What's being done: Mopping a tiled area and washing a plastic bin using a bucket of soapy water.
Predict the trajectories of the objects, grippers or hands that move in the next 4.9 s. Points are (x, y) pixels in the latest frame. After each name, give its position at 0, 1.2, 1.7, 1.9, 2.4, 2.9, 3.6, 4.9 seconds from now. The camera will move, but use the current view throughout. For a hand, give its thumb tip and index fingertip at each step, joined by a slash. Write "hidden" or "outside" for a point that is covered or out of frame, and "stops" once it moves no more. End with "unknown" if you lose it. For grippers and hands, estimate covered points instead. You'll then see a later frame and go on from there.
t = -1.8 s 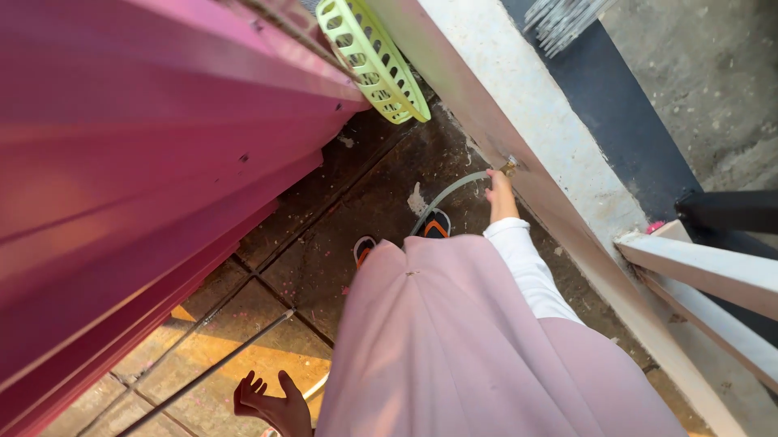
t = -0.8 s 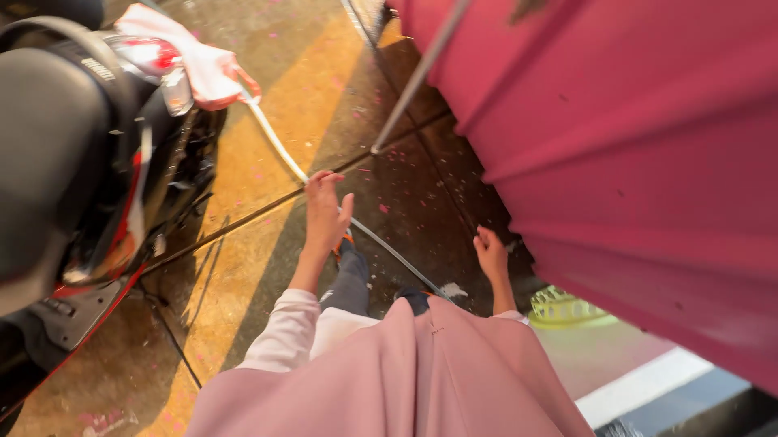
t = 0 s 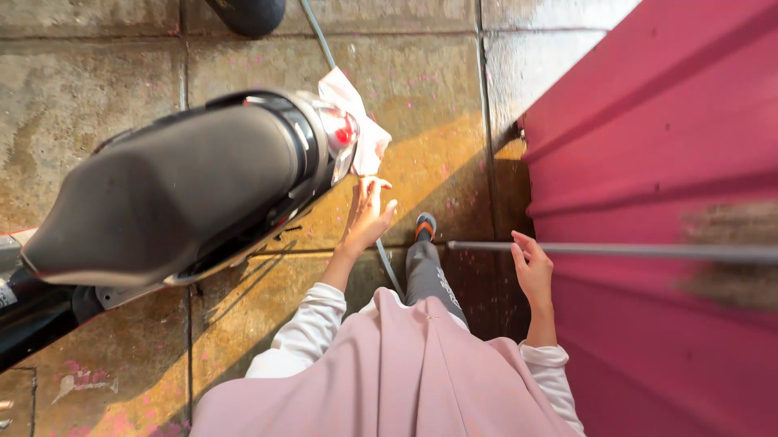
left hand: (392, 202)/(385, 184) outside outside outside/(203, 2) outside outside outside outside
right hand: (513, 239)/(514, 226) outside outside outside outside outside outside outside

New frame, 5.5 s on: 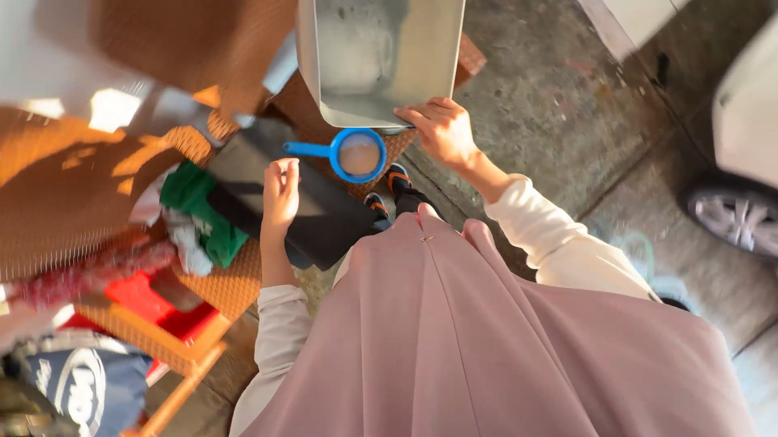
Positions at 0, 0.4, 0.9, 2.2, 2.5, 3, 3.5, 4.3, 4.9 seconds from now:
gray plastic bin: (381, 58) (586, 145) (683, 336) (710, 383) (672, 354) (634, 329) (636, 331) (652, 325) (693, 349)
left hand: (295, 164)/(296, 164) (376, 146)/(375, 147) (505, 159)/(500, 157) outside outside (747, 339)/(759, 326) (731, 330)/(740, 316) (714, 324)/(724, 312) (669, 314)/(656, 294)
right hand: (420, 124)/(399, 109) (541, 199)/(545, 190) (591, 326)/(600, 323) (659, 375)/(658, 372) (637, 338)/(633, 336) (612, 315)/(607, 312) (612, 310)/(608, 310) (622, 313)/(619, 310) (658, 360)/(664, 362)

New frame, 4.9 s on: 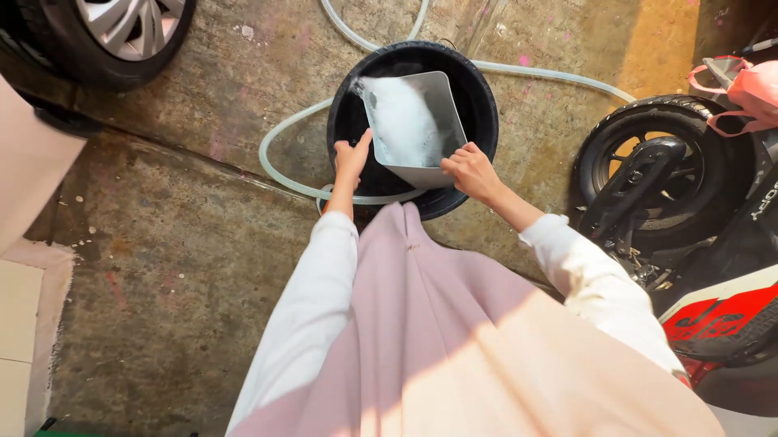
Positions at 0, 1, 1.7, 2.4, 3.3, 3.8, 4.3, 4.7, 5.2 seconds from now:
gray plastic bin: (413, 127) (547, 165) (303, 292) outside outside outside outside outside outside
left hand: (368, 129)/(344, 136) (425, 158)/(435, 97) (258, 318)/(256, 297) outside outside outside outside outside outside
right hand: (449, 171)/(450, 170) (601, 265)/(591, 268) (411, 317)/(403, 330) outside outside outside outside outside outside

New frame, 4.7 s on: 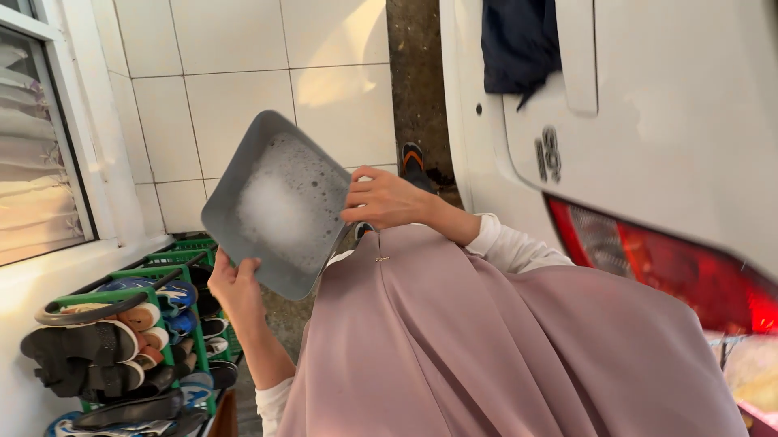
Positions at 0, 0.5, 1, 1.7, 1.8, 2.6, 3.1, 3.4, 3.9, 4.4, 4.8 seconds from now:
gray plastic bin: (278, 204) (275, 194) (276, 151) outside outside outside outside outside outside outside outside
left hand: (252, 259)/(236, 234) (256, 263)/(234, 237) (242, 215)/(225, 182) (215, 10)/outside outside outside outside outside outside outside outside
right hand: (357, 209)/(347, 216) (337, 203)/(342, 193) (332, 165)/(353, 163) outside outside outside outside outside outside outside outside

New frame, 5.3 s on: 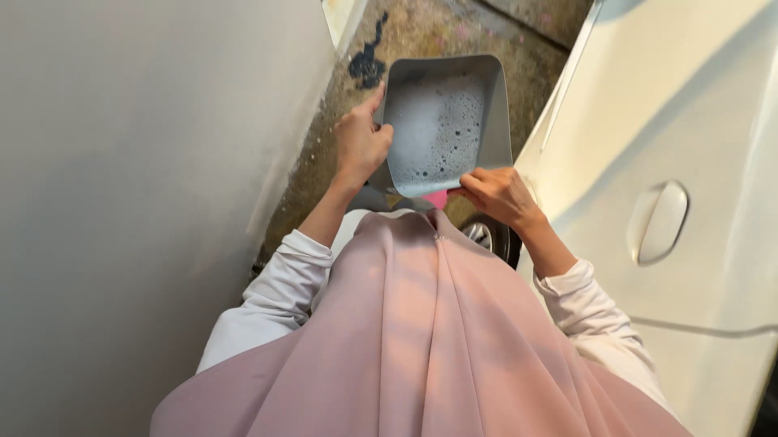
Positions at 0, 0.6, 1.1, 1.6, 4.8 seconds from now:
gray plastic bin: (445, 126) outside outside outside outside
left hand: (380, 123)/(379, 75) outside outside outside (307, 18)/(301, 32)
right hand: (455, 185)/(472, 181) outside outside outside outside

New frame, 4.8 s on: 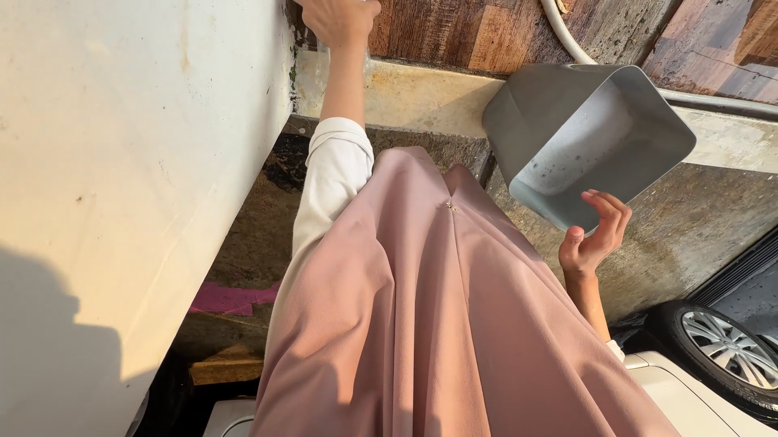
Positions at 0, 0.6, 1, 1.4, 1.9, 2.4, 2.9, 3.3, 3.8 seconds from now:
gray plastic bin: (586, 143) (586, 143) (586, 143) (586, 143) (586, 143) (571, 144) (565, 125) (434, 149) (383, 137)
sleeve of plastic cups with red print: hidden (375, 87) (572, 368) outside outside outside outside outside outside
left hand: (371, 2)/outside (380, 130)/(332, 91) (406, 210)/(366, 175) (443, 292)/(367, 238) (362, 336)/(284, 328) (263, 340)/(203, 339) (244, 357)/(200, 359) (224, 381)/(188, 380) (223, 375)/(181, 378)
right hand: (573, 225)/(586, 196) (532, 210)/(560, 182) (583, 244)/(654, 98) (511, 260)/(497, 228) (429, 319)/(485, 237) (495, 202)/(511, 182) (526, 203)/(516, 190) (454, 206)/(443, 197) (398, 192)/(396, 181)

